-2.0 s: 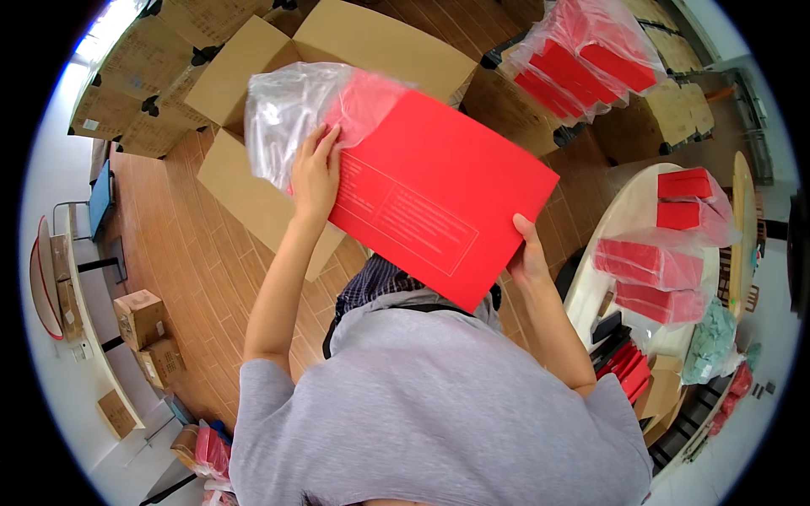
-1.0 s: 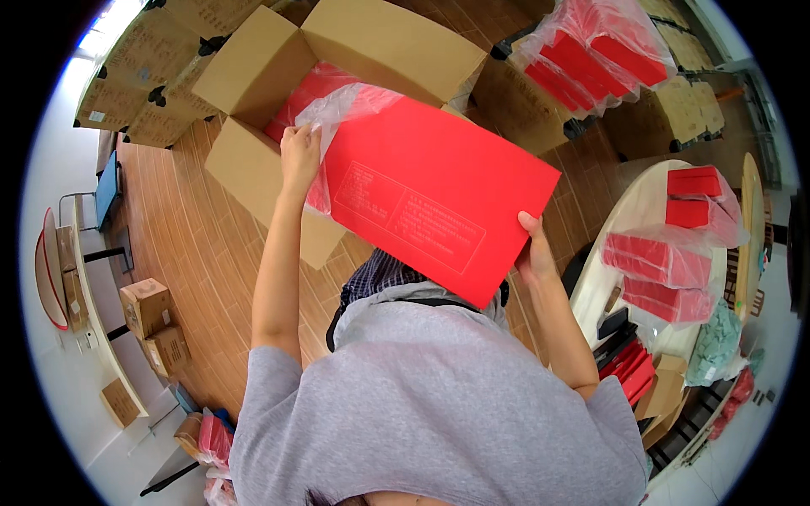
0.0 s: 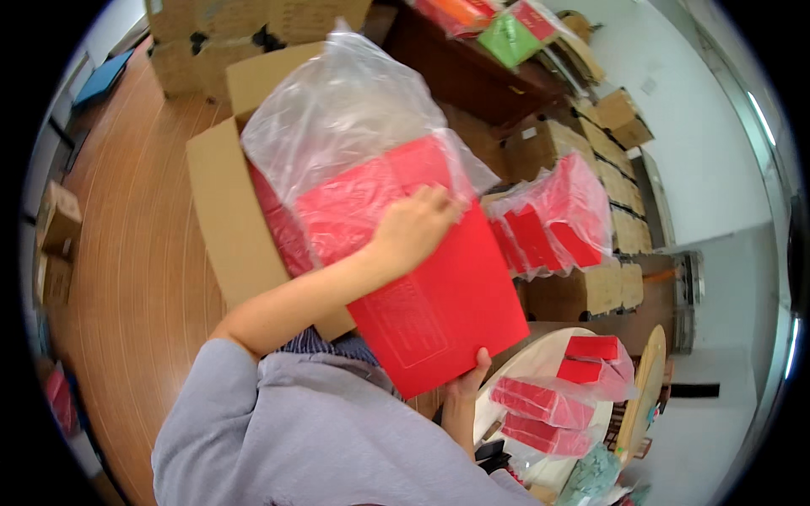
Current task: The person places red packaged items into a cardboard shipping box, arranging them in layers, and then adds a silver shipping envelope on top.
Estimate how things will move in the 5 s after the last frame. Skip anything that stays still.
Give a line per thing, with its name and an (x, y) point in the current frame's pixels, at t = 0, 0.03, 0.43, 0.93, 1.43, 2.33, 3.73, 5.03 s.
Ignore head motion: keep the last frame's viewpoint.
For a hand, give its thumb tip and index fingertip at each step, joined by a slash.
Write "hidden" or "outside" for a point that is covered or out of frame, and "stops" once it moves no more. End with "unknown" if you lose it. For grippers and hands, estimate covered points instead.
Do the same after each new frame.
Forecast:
red gift box: (411, 266) (405, 263) (304, 296) (289, 290) (415, 268) (627, 322) hidden (450, 423)
clear plastic bag: (348, 139) (338, 139) (241, 270) (278, 283) (403, 259) (623, 329) hidden hidden
large open cardboard box: (266, 202) (266, 202) (266, 202) (266, 202) (266, 202) (266, 202) (525, 216) (488, 126)
left hand: (446, 218)/(459, 202) (432, 209)/(445, 193) (300, 311)/(308, 286) (405, 355)/(410, 336) (307, 293)/(301, 275) (613, 343)/(586, 278) (315, 339)/(317, 330) (263, 303)/(270, 297)
right hand: (487, 349)/(475, 323) (483, 349)/(471, 322) (400, 322)/(399, 303) (370, 300)/(387, 262) (531, 249)/(514, 237) (700, 371)/(685, 359) (478, 190)/(527, 196) (485, 191)/(501, 157)

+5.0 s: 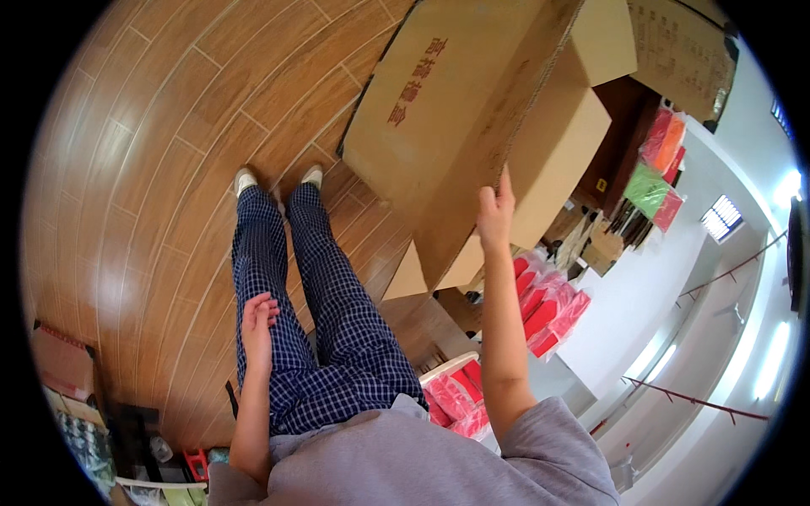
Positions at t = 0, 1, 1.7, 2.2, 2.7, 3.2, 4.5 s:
large open cardboard box: (487, 126) (500, 147) (414, 147) (393, 99) (388, 93) (441, 107) (389, 133)
right hand: (484, 191)/(500, 157) (529, 207)/(537, 185) (348, 211)/(362, 185) (464, 225)/(449, 229) (431, 214)/(418, 209) (366, 262)/(398, 234) (471, 241)/(475, 233)

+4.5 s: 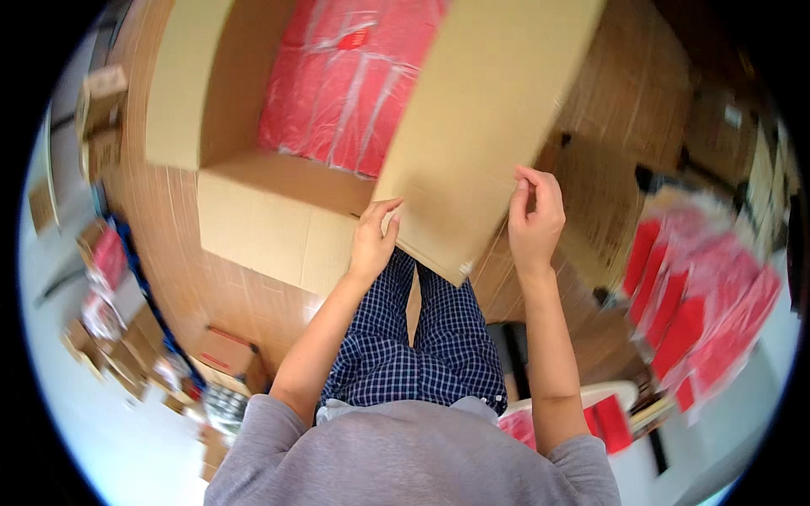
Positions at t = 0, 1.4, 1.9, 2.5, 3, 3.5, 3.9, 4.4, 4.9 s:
large open cardboard box: (361, 120) (328, 141) stops
red gift box: (373, 139) (373, 139) (375, 141) (372, 150) (364, 153) (361, 150) (351, 143) (332, 145) (217, 95)
clear plastic bag: hidden (351, 142) (363, 137) (361, 147) (354, 152) (352, 149) (339, 143) (316, 145) (192, 113)
left hand: (399, 219)/(402, 202) (347, 162)/(334, 155) (333, 151)/(334, 154) (324, 168)/(320, 167) (350, 200)/(337, 197) (354, 177)/(341, 168) (331, 186)/(330, 185) (329, 205)/(306, 191) (273, 137)/(211, 112)
right hand: (520, 190)/(518, 174) (360, 104)/(358, 104) (389, 97)/(392, 85) (381, 106)/(393, 107) (366, 109)/(379, 112) (352, 111)/(364, 112) (347, 110)/(357, 112) (313, 114)/(328, 122) (112, 159)/(140, 168)

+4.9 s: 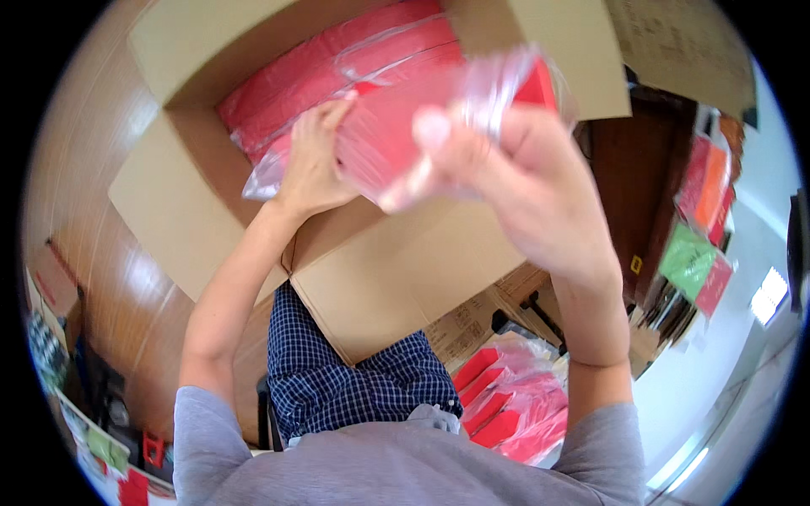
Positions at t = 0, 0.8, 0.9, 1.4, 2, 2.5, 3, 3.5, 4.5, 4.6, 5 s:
red gift box: (424, 133) (386, 349) (389, 356) (393, 371) (365, 350) (409, 449) (453, 339) (540, 335) (547, 382) (558, 389) (574, 401)
clear plastic bag: (411, 133) (346, 332) (352, 340) (366, 363) (385, 343) (411, 440) (447, 357) (501, 378) (494, 302) (516, 305) (536, 325)
left hand: (371, 177)/(357, 102) (275, 388)/(279, 324) (286, 398)/(282, 332) (286, 409)/(287, 348) (218, 381)/(227, 284) (370, 460)/(353, 346) (331, 348)/(330, 323) (488, 429)/(482, 421) (443, 326)/(443, 287) (430, 356)/(438, 308) (421, 407)/(445, 325)
right hand: (426, 130)/(417, 186) (509, 392)/(512, 307) (502, 398)/(509, 317) (452, 470)/(499, 388) (439, 475)/(486, 423) (578, 450)/(581, 369) (532, 389)/(525, 356) (568, 392)/(556, 365) (579, 395)/(563, 372) (581, 404)/(570, 380) (594, 408)/(586, 382)

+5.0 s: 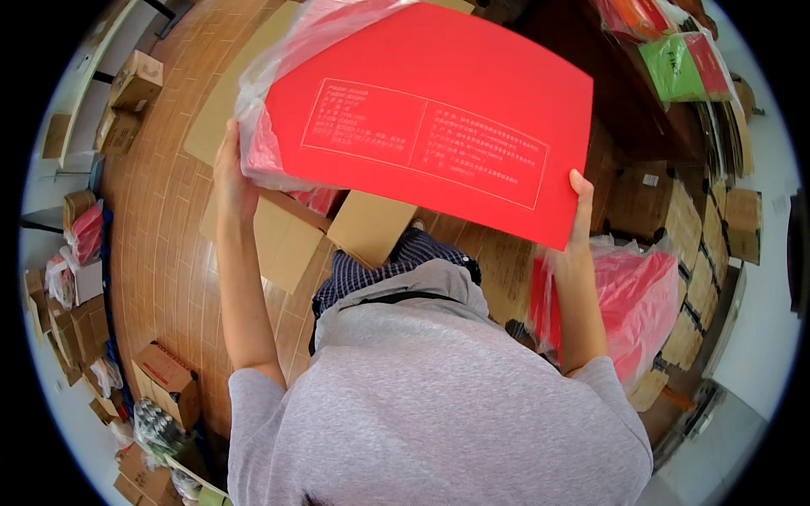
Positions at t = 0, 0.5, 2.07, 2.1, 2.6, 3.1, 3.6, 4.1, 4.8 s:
red gift box: (424, 120) (383, 153) (477, 62) (478, 61) (452, 27) (403, 19) (356, 41) (362, 20) (397, 207)
clear plastic bag: (281, 82) (281, 110) outside outside outside outside outside outside (397, 189)
left hand: (228, 124)/(254, 111) (256, 51)/(280, 55) (377, 18)/outside (385, 18)/outside (383, 75)/(392, 53) (389, 76)/(387, 38) (465, 12)/outside (574, 138)/(600, 90) (295, 250)/(295, 224)
right hand: (573, 174)/(541, 158) (520, 189)/(487, 179) (558, 178)/(577, 139) (557, 176)/(575, 138) (527, 131)/(543, 103) (501, 119)/(515, 88) (471, 132)/(504, 84) (481, 106)/(503, 78) (522, 78)/(510, 78)

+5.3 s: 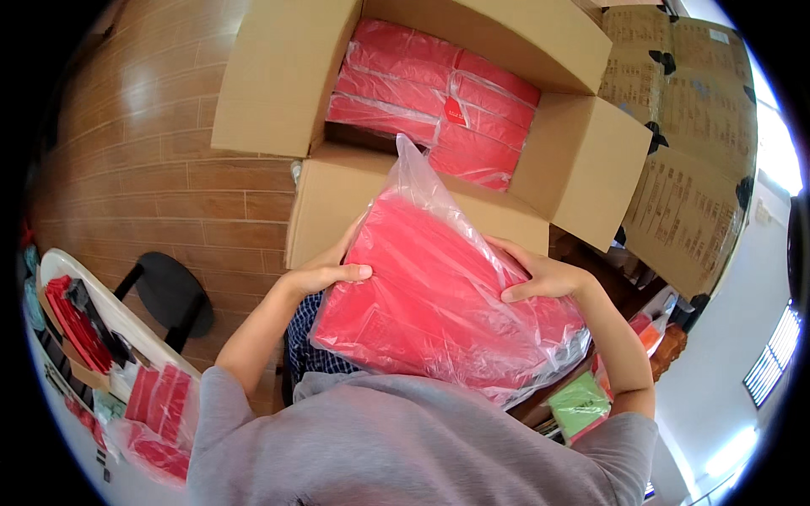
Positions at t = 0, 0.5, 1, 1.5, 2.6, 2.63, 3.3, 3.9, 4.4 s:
red gift box: (437, 297) (404, 100) (395, 99) (406, 132) (367, 92) stops
clear plastic bag: (443, 291) (409, 103) (402, 98) (406, 132) (367, 92) stops
red gift box in plastic wrap: (475, 158) (475, 158) (475, 158) (475, 158) (412, 137) (417, 138) (439, 130) (457, 121) (494, 121)
left hand: (376, 272)/(377, 211) (317, 161)/(277, 150) (314, 153)/(292, 136) (308, 152)/(287, 139) (179, 147)/(158, 155) (179, 149)/(156, 158) (384, 155)/(389, 129) (392, 159)/(420, 126) (392, 153)/(425, 125)
right hand: (506, 304)/(485, 239) (495, 154)/(484, 85) (424, 167)/(410, 131) (397, 151)/(381, 136) (450, 148)/(451, 148) (446, 145)/(446, 146) (462, 155)/(459, 163) (480, 155)/(473, 163) (498, 154)/(489, 162)

